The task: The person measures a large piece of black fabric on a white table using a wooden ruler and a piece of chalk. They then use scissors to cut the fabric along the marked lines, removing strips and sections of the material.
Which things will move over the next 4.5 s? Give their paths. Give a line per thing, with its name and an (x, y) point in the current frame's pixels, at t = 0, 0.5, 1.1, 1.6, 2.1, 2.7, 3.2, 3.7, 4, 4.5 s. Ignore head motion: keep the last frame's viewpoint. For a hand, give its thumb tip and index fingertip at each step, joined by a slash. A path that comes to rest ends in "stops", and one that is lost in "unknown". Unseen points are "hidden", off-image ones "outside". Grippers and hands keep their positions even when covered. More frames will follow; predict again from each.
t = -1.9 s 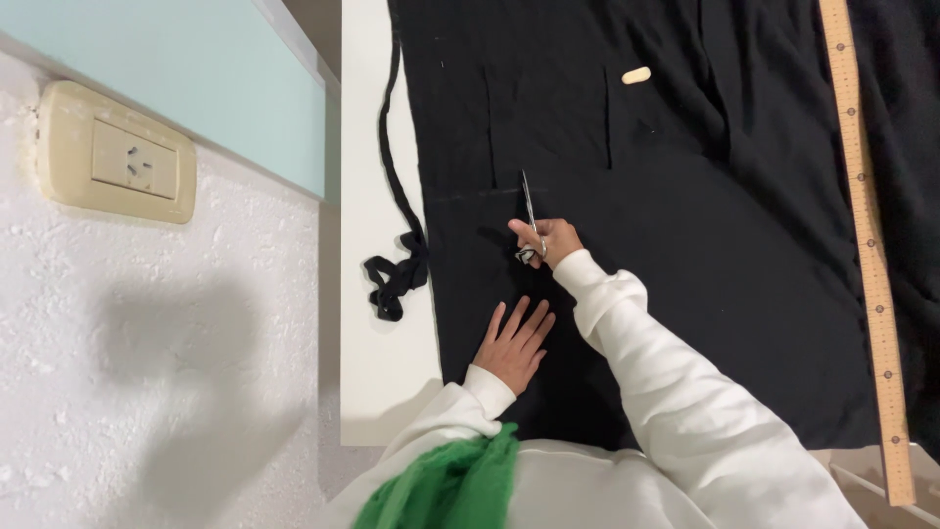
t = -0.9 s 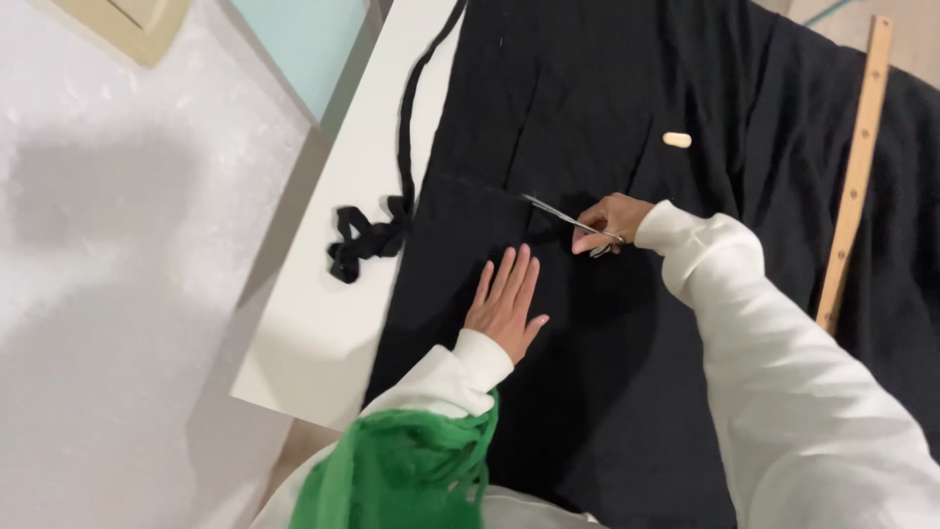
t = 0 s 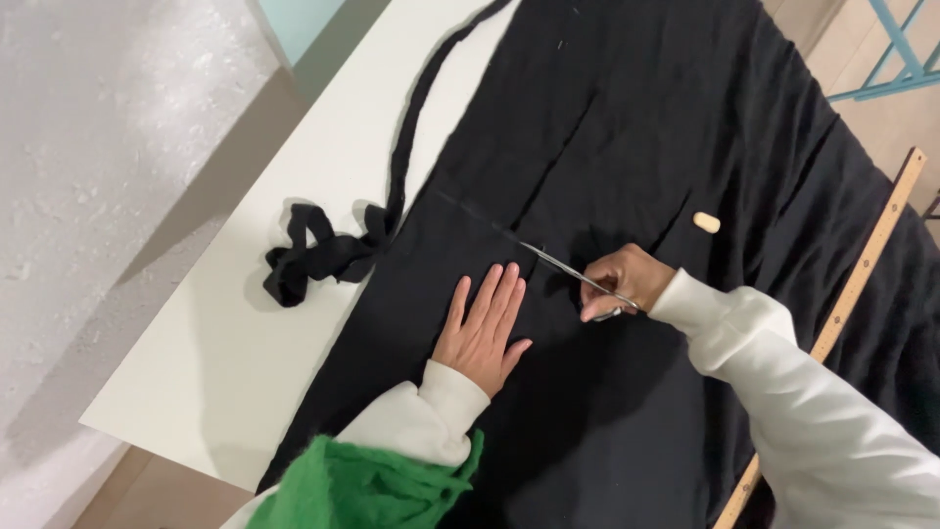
metal scissors: (582, 278) (572, 271) (578, 271) (569, 270) (561, 267) (539, 251) (534, 241) (518, 240) (507, 233) (649, 229)
left hand: (531, 341)/(517, 277) (532, 345)/(518, 281) (537, 344)/(519, 280) (539, 345)/(522, 281) (544, 350)/(525, 286) (548, 350)/(527, 286) (549, 348)/(529, 287) (550, 353)/(529, 290) (554, 355)/(532, 294) (537, 344)/(525, 286)
right hand: (584, 320)/(594, 307) (573, 317)/(580, 302) (575, 312)/(588, 300) (567, 308)/(582, 299) (557, 303)/(571, 296) (538, 290)/(553, 281) (529, 281)/(549, 269) (511, 278)/(533, 271) (500, 277)/(524, 263) (603, 263)/(607, 255)

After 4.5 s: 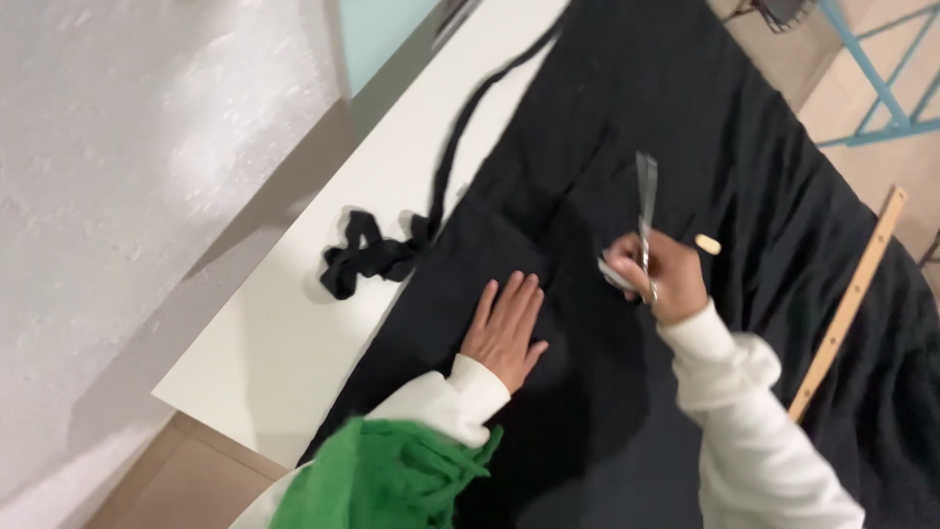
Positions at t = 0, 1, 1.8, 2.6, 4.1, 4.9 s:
metal scissors: (645, 242) (560, 487) outside outside outside outside
large black fabric: (654, 345) (654, 345) (566, 400) (574, 410) (532, 427) (530, 440)
small black fabric piece: (438, 316) (672, 368) (615, 522) stops
left hand: (543, 344)/(536, 288) (677, 413)/(679, 407) (182, 445)/(149, 415) (243, 429)/(261, 417) (285, 487)/(293, 469) (282, 498)/(291, 482)
right hand: (606, 269)/(608, 266) (540, 486)/(530, 483) outside outside outside outside

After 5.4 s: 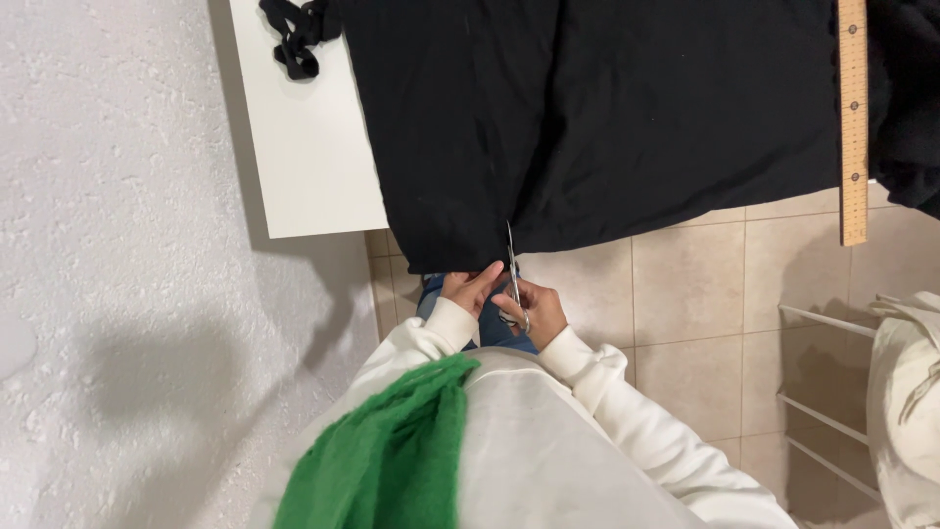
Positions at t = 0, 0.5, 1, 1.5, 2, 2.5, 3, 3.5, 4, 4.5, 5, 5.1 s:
metal scissors: (514, 276) (514, 275) (514, 264) (514, 252) (510, 239) (511, 233) (511, 224) (513, 212) (516, 199) (511, 212) (498, 214) (496, 215)
large black fabric: (646, 41) (644, 35) (650, 32) (652, 35) (651, 33) (650, 26) (651, 34) (656, 35) (661, 30) (663, 20) stops
left hand: (495, 267)/(495, 257) (494, 268)/(491, 257) (493, 268)/(491, 258) (493, 271)/(491, 266) (492, 274)/(487, 265) (491, 274)/(485, 265) (492, 281)/(484, 269) (493, 282)/(485, 268) (492, 281)/(486, 274) (460, 209)/(458, 191) (473, 207)/(458, 154) (473, 208)/(457, 154)
right hand: (492, 297)/(500, 304) (490, 293)/(500, 300) (493, 281)/(503, 292) (494, 265)/(498, 278) (491, 252)/(496, 265) (490, 245)/(497, 256) (493, 232)/(502, 255) (491, 215)/(504, 241) (494, 200)/(503, 221) (494, 224)/(500, 232) (477, 227)/(484, 241) (476, 229)/(487, 246)

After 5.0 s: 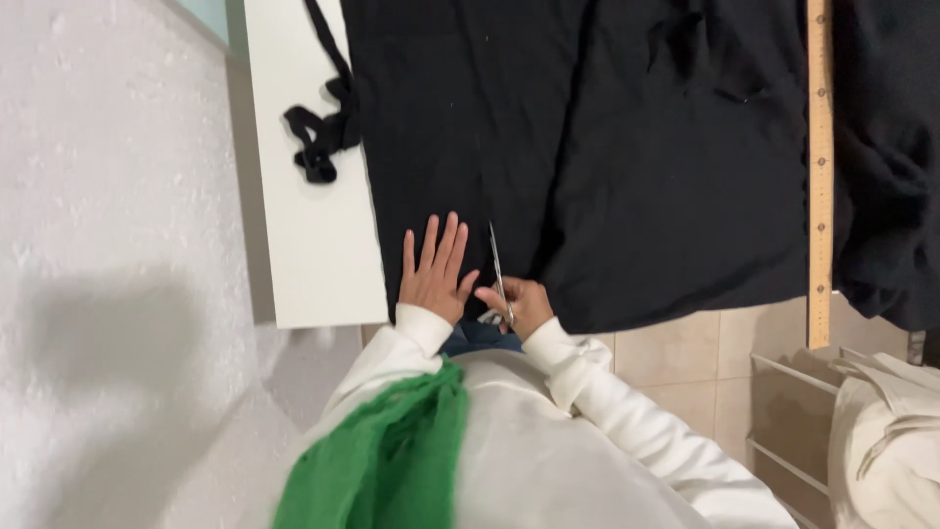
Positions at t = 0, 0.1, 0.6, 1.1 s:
metal scissors: (499, 279) (498, 280) (500, 270) (498, 260)
left hand: (475, 275)/(459, 227) (474, 276)/(458, 228) (480, 282)/(453, 232) (483, 297)/(470, 240)
right hand: (479, 293)/(486, 304) (478, 295)/(489, 309) (482, 280)/(488, 294) (479, 274)/(488, 292)

